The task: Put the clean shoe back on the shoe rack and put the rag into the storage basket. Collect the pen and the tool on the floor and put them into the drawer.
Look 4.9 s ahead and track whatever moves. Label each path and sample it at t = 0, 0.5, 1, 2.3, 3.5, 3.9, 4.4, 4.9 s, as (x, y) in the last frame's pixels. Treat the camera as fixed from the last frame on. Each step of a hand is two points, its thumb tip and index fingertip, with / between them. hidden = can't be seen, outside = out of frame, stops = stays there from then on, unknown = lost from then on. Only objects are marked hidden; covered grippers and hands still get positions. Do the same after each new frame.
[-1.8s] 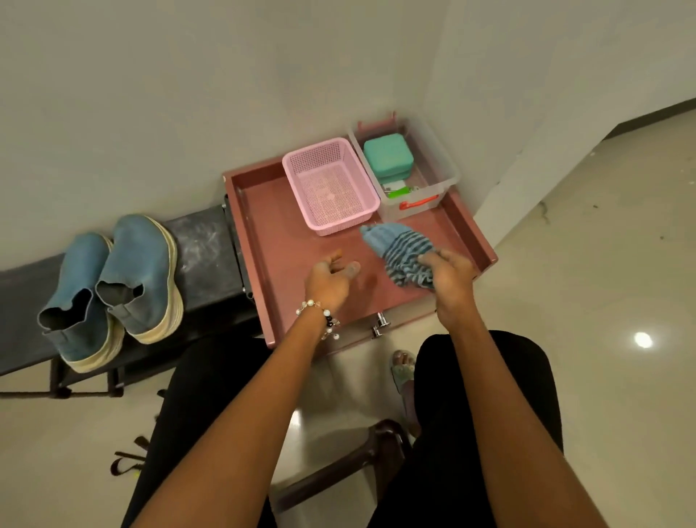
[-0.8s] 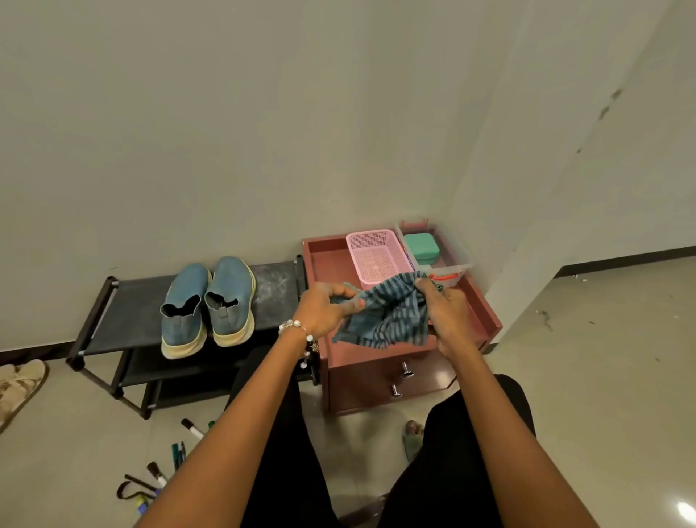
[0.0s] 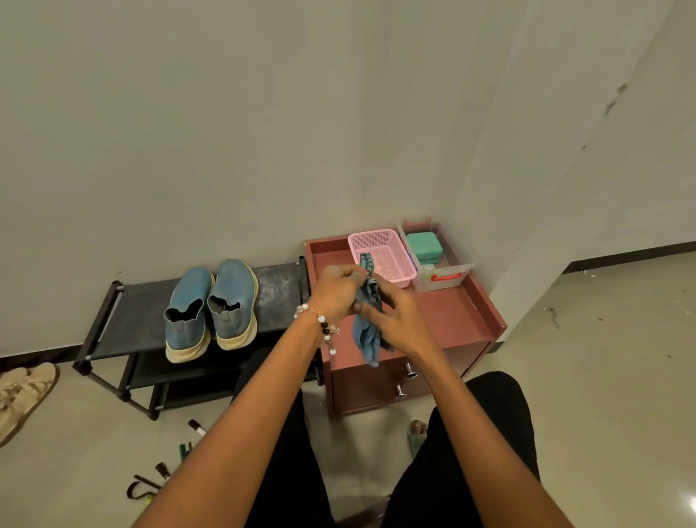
blue checked rag: (369, 310) (388, 298) (378, 287) (376, 236) (374, 251) stops
reddish-brown drawer: (400, 370) (400, 370) (400, 370) (400, 370) (400, 370) (400, 370) (411, 370) (421, 389)
left hand: (361, 273)/(374, 278) (375, 297)/(377, 287) (356, 304)/(365, 285) (360, 235)/(356, 229) (383, 253)/(385, 243) (407, 313)/(410, 306) (391, 373)/(404, 366) (397, 407)/(400, 393)
right hand: (355, 305)/(356, 279) (403, 272)/(394, 263) (397, 298)/(412, 258) (381, 236)/(381, 233) (416, 273)/(411, 268) (425, 341)/(424, 343) (416, 390)/(408, 368) (434, 421)/(421, 416)

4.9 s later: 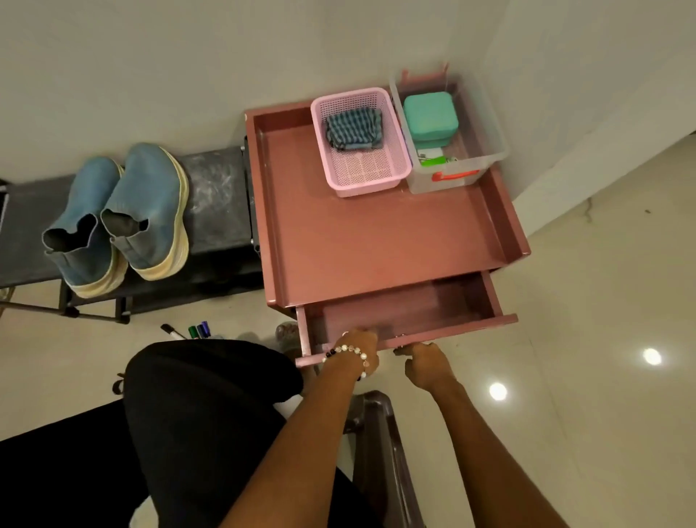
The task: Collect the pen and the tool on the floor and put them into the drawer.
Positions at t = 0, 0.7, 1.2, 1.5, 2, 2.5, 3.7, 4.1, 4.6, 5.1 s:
green-capped white marker: (194, 332) (194, 332) (194, 332) (194, 332) (194, 332) (191, 349) (134, 388) (114, 397) (101, 418) (87, 394)
all-black marker: hidden hidden hidden (206, 344) (206, 344) (202, 342) (133, 388) (126, 391) (114, 412) (101, 387)
black-capped white marker: (174, 332) (174, 332) (174, 332) (174, 332) (174, 332) (174, 332) (170, 339) (125, 389) (116, 409) (99, 387)
black-capped white marker: (150, 374) (150, 374) (150, 374) (150, 374) (150, 374) (150, 374) (150, 374) (150, 374) (155, 378) (108, 357)
left hand: (365, 355)/(372, 332) (349, 374)/(353, 369) (24, 344)/(34, 328) (66, 386)/(72, 379) (144, 383)/(149, 376) (163, 373)/(168, 367) (141, 378)/(143, 384) (129, 377)/(134, 384) (118, 399)/(120, 401) (103, 380)/(99, 375)
right hand: (410, 362)/(398, 352) (415, 354)/(411, 350) (116, 275)/(94, 280) (137, 342)/(124, 350) (191, 350)/(204, 343) (194, 353)/(205, 344) (171, 350)/(181, 339) (130, 398)/(136, 394) (147, 376)/(151, 370) (96, 361)/(97, 364)

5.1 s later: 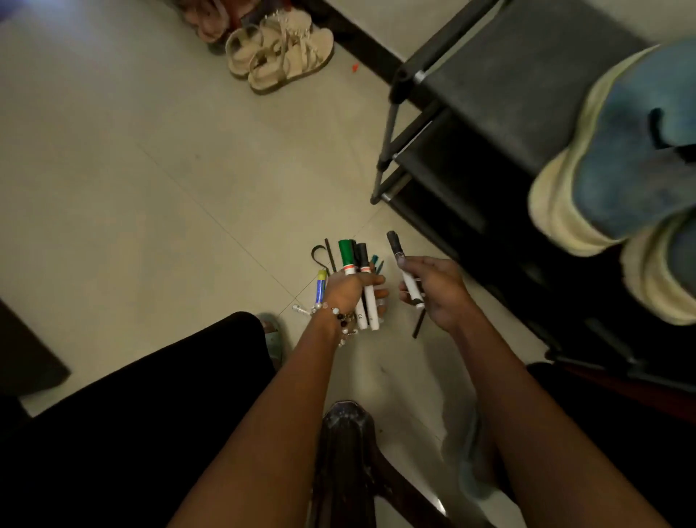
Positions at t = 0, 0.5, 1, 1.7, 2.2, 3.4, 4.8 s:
green-capped white marker: (352, 281) outside outside outside outside outside outside
all-black marker: (360, 281) outside outside outside outside outside outside
black-capped white marker: (368, 286) outside outside outside outside hidden outside
black-capped white marker: (406, 270) hidden outside outside outside stops
left hand: (376, 282)/(378, 274) outside outside outside outside outside outside

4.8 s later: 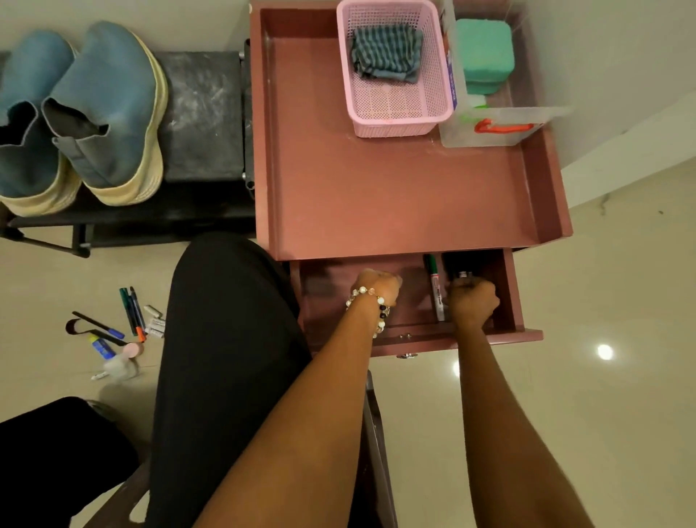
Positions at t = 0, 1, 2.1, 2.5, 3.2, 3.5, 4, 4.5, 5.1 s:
blue-capped black pen: hidden (80, 322) (101, 331) (78, 346) (94, 335) (104, 329) (79, 347) (76, 349) (58, 349)
slim blue ballpoint pen: (138, 308) (138, 308) (138, 308) (139, 307) (143, 305) (103, 322) (82, 343) (80, 347) (70, 355)
orange-capped black pen: (135, 319) (135, 319) (135, 319) (135, 319) (135, 319) (135, 319) (136, 319) (86, 346) hidden
teal-capped pen: (128, 311) (128, 311) (128, 311) (128, 311) (128, 311) (128, 311) (128, 311) (117, 315) (83, 346)
left hand: (393, 279)/(396, 283) (2, 342)/(9, 329) (89, 324)/(102, 325) (80, 337)/(91, 346) (101, 332)/(103, 334) (106, 327)/(109, 330) (90, 347)/(92, 347) (83, 342)/(85, 341) (67, 334)/(72, 343)
right hand: (455, 286)/(453, 286) (97, 296)/(90, 305) (103, 324)/(115, 330) (128, 306)/(138, 297) (131, 302)/(143, 294) (94, 319)/(108, 324) (128, 318)/(135, 313) (99, 320)/(115, 312) (74, 338)/(80, 341)

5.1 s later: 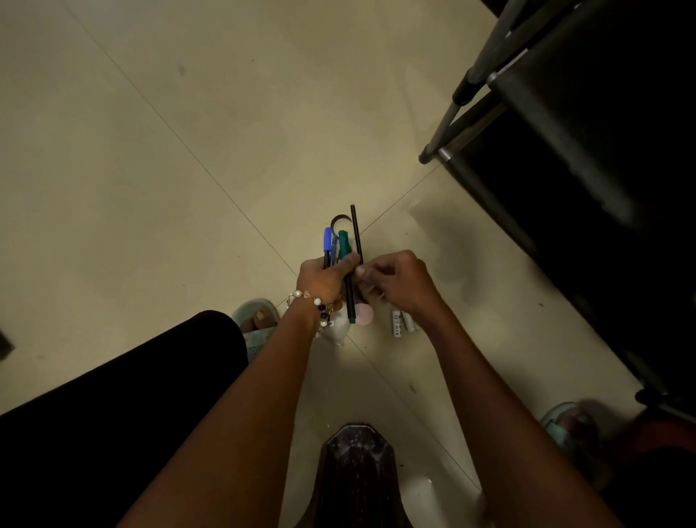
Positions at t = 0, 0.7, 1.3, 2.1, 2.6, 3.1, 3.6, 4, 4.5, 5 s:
blue-capped black pen: (327, 256) (303, 274) (537, 403) hidden outside outside outside outside outside outside
slim blue ballpoint pen: (325, 270) (308, 271) (602, 515) hidden outside outside outside hidden hidden hidden
teal-capped pen: (347, 275) (323, 282) outside hidden outside outside outside outside outside outside
blue-capped black pen: (358, 240) (390, 253) outside outside outside outside outside stops
left hand: (354, 252)/(351, 272) (315, 258)/(331, 273) (650, 467)/(672, 459) unknown
right hand: (361, 269)/(358, 276) (391, 268)/(385, 264) outside unknown

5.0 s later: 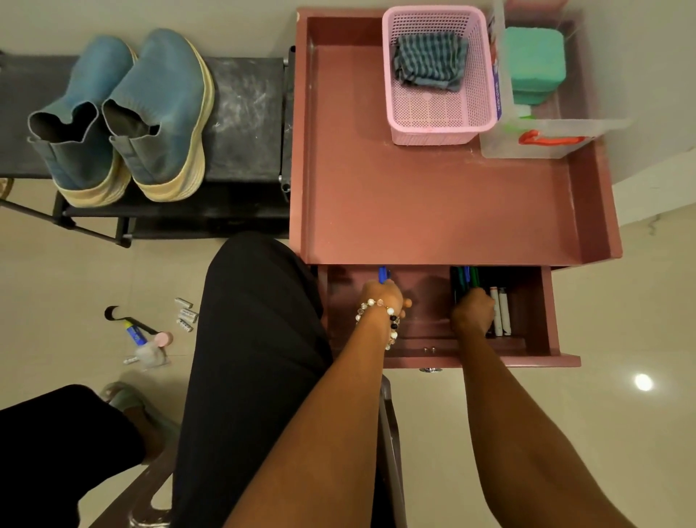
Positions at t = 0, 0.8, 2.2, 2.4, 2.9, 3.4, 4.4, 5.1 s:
blue-capped black pen: (384, 280) (397, 313) (445, 295) (442, 291) (442, 291) hidden hidden hidden
slim blue ballpoint pen: hidden (442, 304) (450, 290) hidden hidden hidden hidden hidden
orange-capped black pen: (456, 296) hidden hidden hidden (412, 385) hidden hidden hidden
small white battery: (184, 303) (184, 303) (184, 303) (184, 303) (184, 303) (184, 303) (161, 309) hidden
left hand: (385, 281)/(390, 288) (398, 294)/(395, 302) (393, 288)/(396, 291) (398, 287)/(401, 289) (119, 229)/(128, 212) (5, 370)/(16, 357) (135, 321)/(143, 322) (138, 334)/(151, 335)
right hand: (468, 307)/(474, 302) (436, 301)/(446, 300) (452, 308)/(460, 307) (450, 301)/(446, 299) (246, 211)/(238, 215) (57, 313)/(69, 321) (154, 313)/(155, 309) (185, 311)/(188, 309)

